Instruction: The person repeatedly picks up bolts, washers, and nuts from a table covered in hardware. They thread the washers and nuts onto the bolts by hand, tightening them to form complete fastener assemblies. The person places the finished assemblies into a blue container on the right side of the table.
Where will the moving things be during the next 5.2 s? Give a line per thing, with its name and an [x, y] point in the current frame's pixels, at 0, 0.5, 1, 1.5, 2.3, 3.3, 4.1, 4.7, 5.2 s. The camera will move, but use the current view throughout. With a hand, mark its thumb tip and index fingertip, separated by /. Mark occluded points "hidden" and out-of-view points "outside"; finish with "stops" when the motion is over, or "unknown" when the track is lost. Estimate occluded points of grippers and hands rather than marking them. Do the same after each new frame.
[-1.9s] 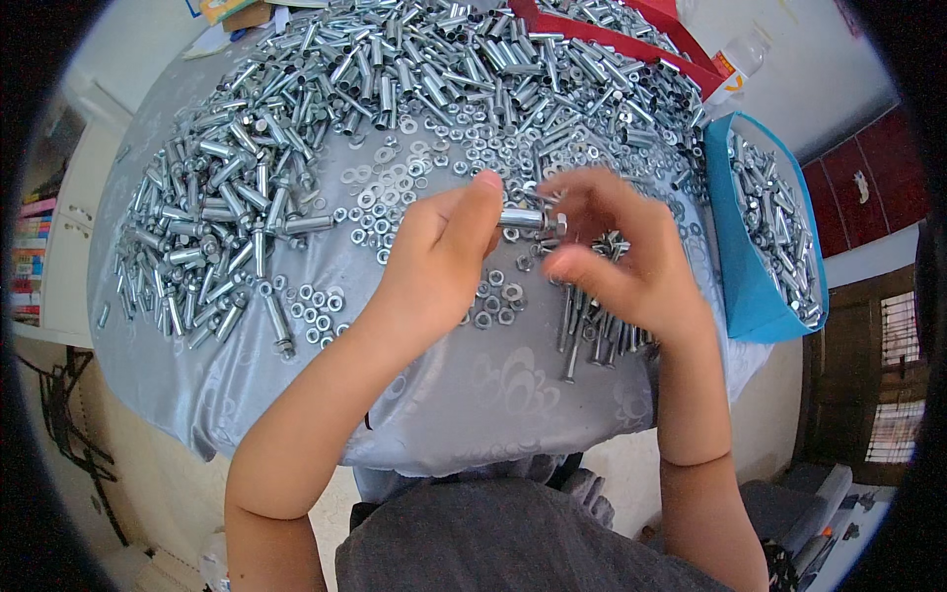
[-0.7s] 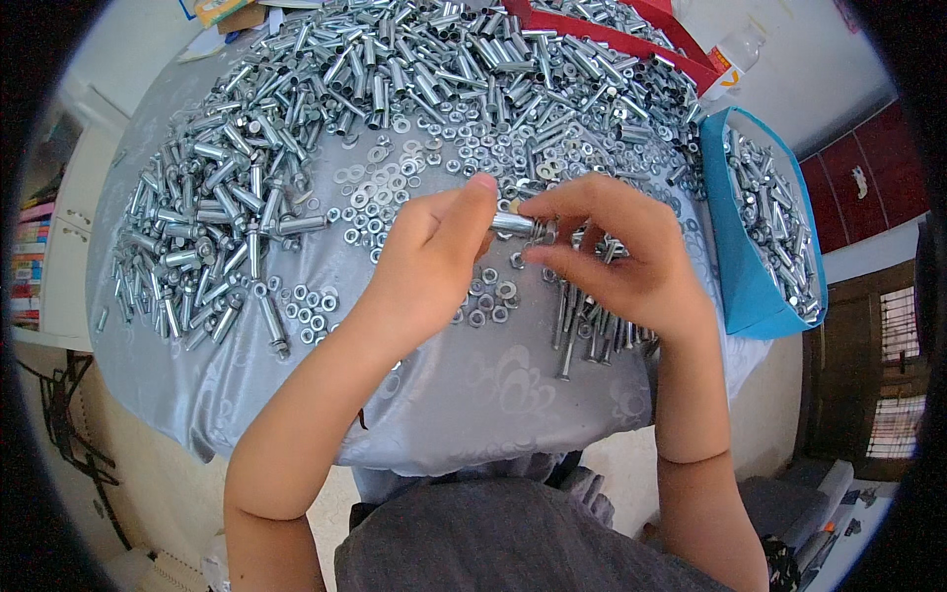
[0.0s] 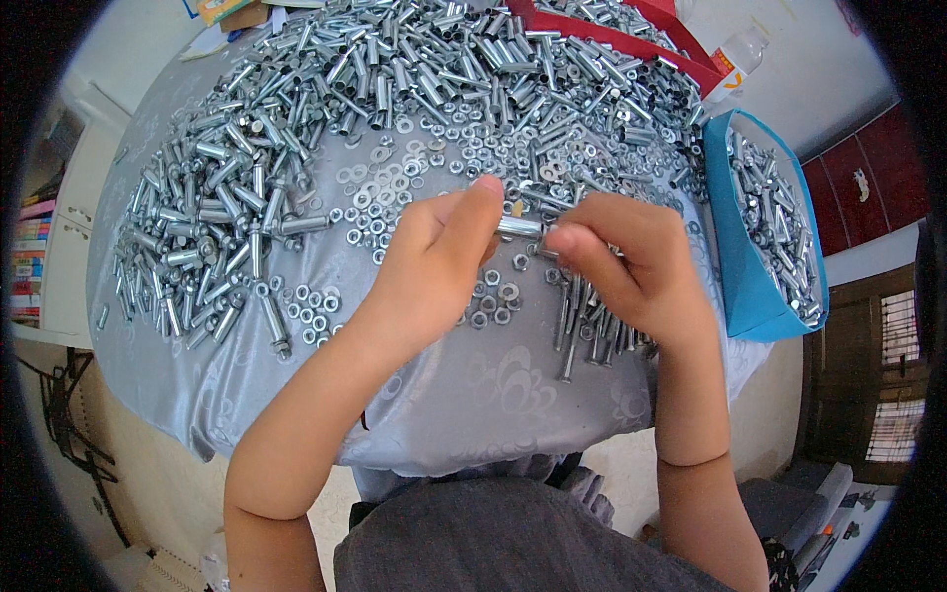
assembled sleeve anchor bolt with nut: [519, 228] [520, 230] [527, 231] [528, 235] [533, 263] hidden hidden hidden hidden
long steel bolt: hidden hidden hidden hidden hidden hidden [554, 267] [485, 219] [498, 213]
steel anchor sleeve: hidden hidden hidden hidden hidden hidden [614, 216] [612, 221] [597, 183]
left hand: [488, 179]/[480, 254] [490, 181]/[479, 256] [495, 181]/[486, 258] [522, 224]/[486, 236] [551, 278]/[503, 257] [573, 284]/[538, 251] [547, 292]/[562, 279] [516, 197]/[519, 226] [520, 200]/[516, 232]
right hand: [554, 265]/[558, 232] [524, 265]/[543, 226] [531, 257]/[548, 253] [553, 204]/[583, 280] [571, 223]/[586, 291] [687, 127]/[684, 175] [628, 197]/[632, 200] [619, 226]/[619, 213] [602, 182]/[587, 175]

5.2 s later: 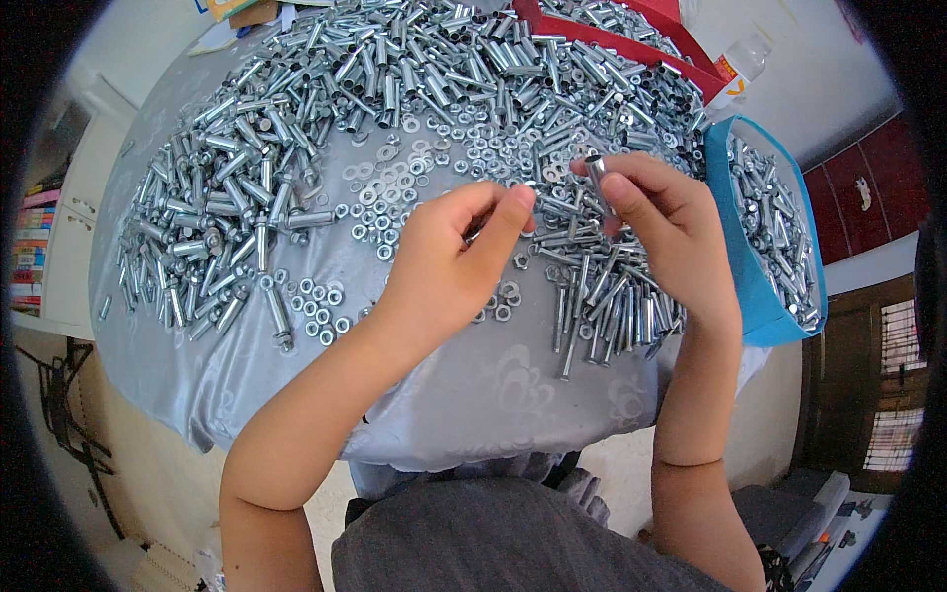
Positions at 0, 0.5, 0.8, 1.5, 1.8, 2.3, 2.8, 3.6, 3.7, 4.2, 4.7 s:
long steel bolt: [503, 212] [517, 215] [483, 232] [498, 252] [509, 228] [459, 177] [477, 197] [497, 226] [499, 225] [509, 230] [500, 219]
steel anchor sleeve: [601, 184] [556, 190] [514, 224] [492, 250] hidden hidden hidden hidden hidden hidden hidden
flat steel washer: hidden hidden hidden hidden hidden [510, 291] [507, 292] [531, 221] [532, 221] [519, 227] hidden
left hand: [525, 199]/[520, 230] [518, 191]/[520, 248] [463, 147]/[495, 192] [517, 174]/[509, 191] [523, 175]/[516, 230] [453, 125]/[437, 211] [478, 162]/[448, 223] [508, 215]/[498, 253] [510, 212]/[499, 252] [517, 191]/[496, 256] [549, 203]/[528, 249]
right hand: [606, 183]/[591, 176] [569, 200]/[572, 161] [531, 240]/[537, 194] [498, 279]/[503, 228] [525, 236]/[527, 210] [531, 278]/[540, 248] [525, 299]/[528, 286] [542, 220]/[541, 217] [540, 217]/[540, 218] [525, 246]/[530, 212] [542, 247]/[544, 222]

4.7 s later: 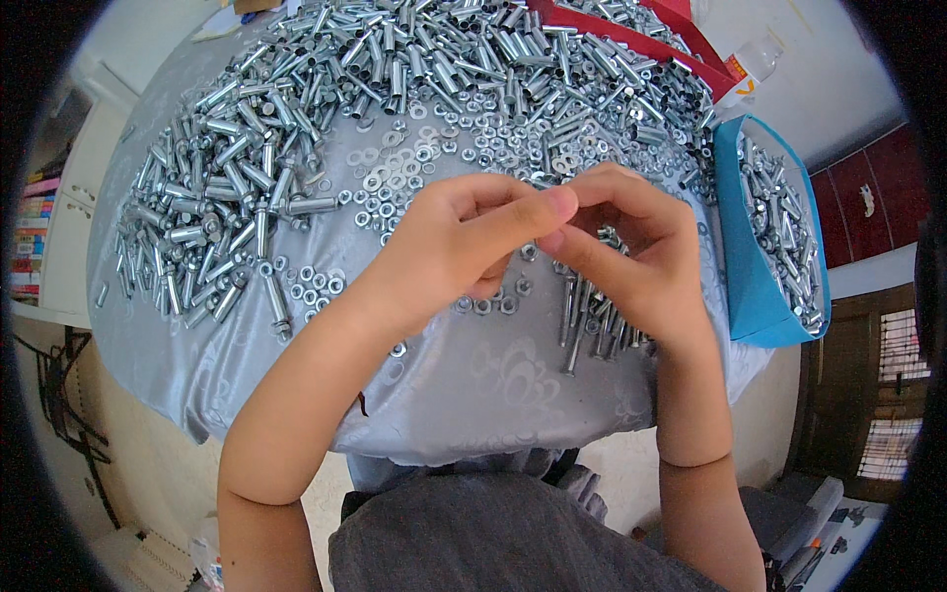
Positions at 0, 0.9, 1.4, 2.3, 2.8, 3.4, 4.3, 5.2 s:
long steel bolt: [509, 208] [491, 187] hidden hidden hidden hidden [482, 180] [503, 219]
small steel lock washer: hidden [539, 238] [538, 239] [550, 210] [544, 208] [534, 220] hidden hidden
steel hex nut: [528, 252] [528, 252] [528, 252] [528, 252] [528, 252] [528, 252] [525, 249] [535, 212]
left hand: [561, 191]/[537, 239] [491, 153]/[496, 193] [499, 165]/[502, 200] [525, 191]/[529, 222] [530, 199]/[526, 232] [531, 198]/[520, 233] [482, 149]/[481, 181] [523, 182]/[514, 214]
right hand: [552, 237]/[554, 211] [564, 251]/[559, 224] [565, 247]/[558, 237] [558, 222]/[563, 204] [552, 218]/[553, 203] [536, 235]/[542, 210] [539, 260]/[541, 239] [552, 233]/[564, 203]

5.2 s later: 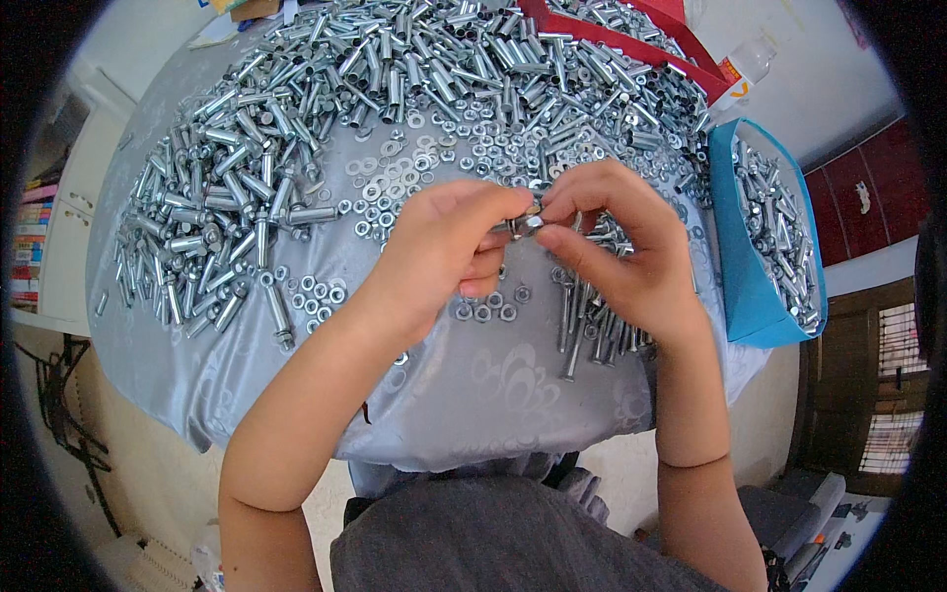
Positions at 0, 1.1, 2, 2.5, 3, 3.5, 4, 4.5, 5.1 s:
long steel bolt: [500, 229] [503, 218] [495, 220] [485, 236] [494, 241] [492, 241] [499, 248] stops
steel anchor sleeve: hidden hidden hidden [484, 236] [492, 241] [492, 241] [499, 248] stops
flat steel washer: [513, 228] hidden hidden [495, 238] [504, 247] [502, 245] [510, 250] [516, 252] [520, 255]
steel hex nut: [531, 222] [531, 209] [513, 219] [509, 241] [519, 250] [514, 247] [518, 250] [525, 253] [530, 256]
left hand: [520, 192]/[511, 224] [518, 189]/[513, 218] [501, 165]/[504, 218] [486, 158]/[489, 219] [494, 161]/[492, 219] [493, 163]/[495, 219] [501, 172]/[503, 217] [508, 175]/[504, 206] [507, 184]/[497, 212]
right hand: [548, 242]/[560, 213] [547, 215]/[544, 190] [523, 239]/[521, 206] [520, 279]/[532, 223] [525, 279]/[527, 232] [519, 284]/[530, 237] [520, 279]/[526, 244] [512, 275]/[522, 239] [525, 248]/[526, 281]

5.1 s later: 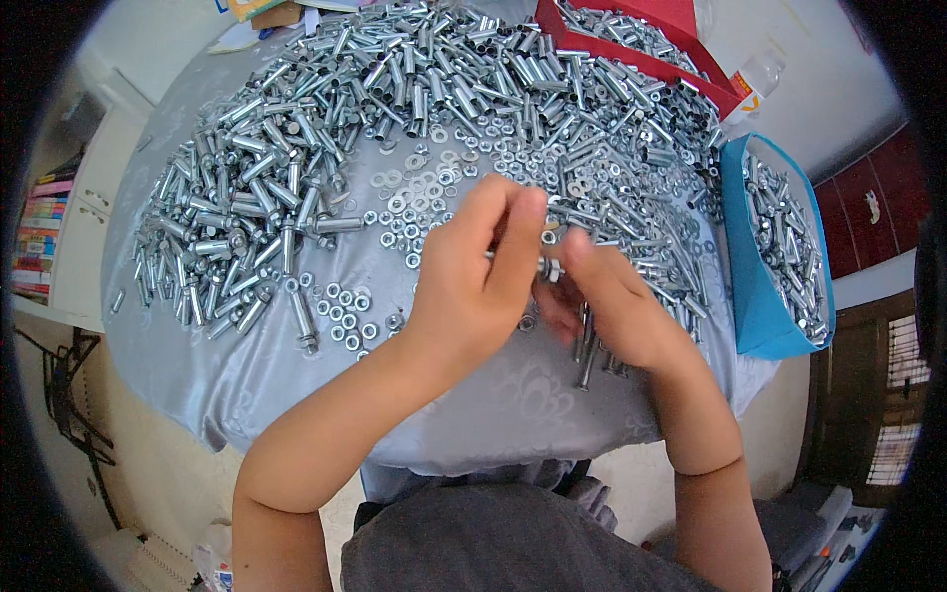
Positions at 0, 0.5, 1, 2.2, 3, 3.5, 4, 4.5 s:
long steel bolt: hidden hidden hidden [581, 334] [581, 334] [578, 334] [621, 326] [563, 225]
left hand: [534, 201]/[523, 227] [524, 188]/[520, 229] [538, 212]/[521, 241] [456, 128]/[467, 156] [562, 328]/[581, 321] [563, 346]/[574, 336] [594, 325]/[601, 311] [554, 212]/[557, 211]
right hand: [549, 261]/[549, 293] [530, 301]/[560, 286] [547, 258]/[569, 307] [684, 156]/[657, 200] [746, 148]/[732, 171] [684, 179]/[682, 180] [669, 173]/[662, 150] [667, 186]/[664, 169]

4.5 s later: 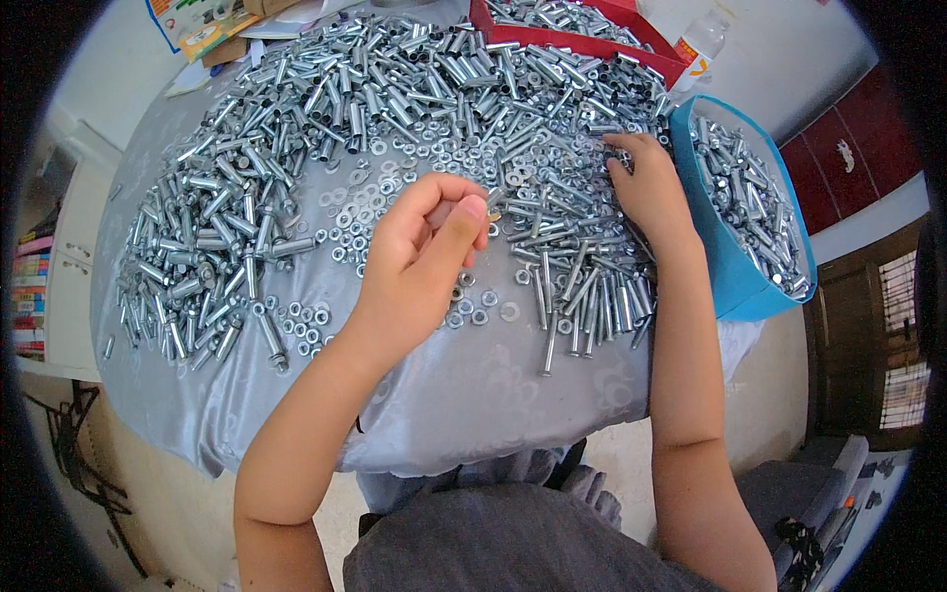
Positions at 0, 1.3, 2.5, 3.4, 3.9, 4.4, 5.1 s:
long steel bolt: [481, 215] [484, 228] [423, 180] stops
steel anchor sleeve: [613, 144] [485, 230] [419, 181] [427, 180] stops
flat steel washer: [509, 312] [509, 312] [505, 308] [512, 320] [512, 320] [514, 289] [513, 290]
left hand: [480, 204]/[487, 203] [508, 223]/[488, 204] [393, 153]/[386, 242] [402, 156]/[391, 241] unknown
right hand: [616, 161]/[610, 145] [491, 242]/[477, 211] [526, 305]/[520, 284] [529, 327]/[525, 305] [531, 324]/[526, 302] [531, 290]/[522, 275] [535, 292]/[529, 276]

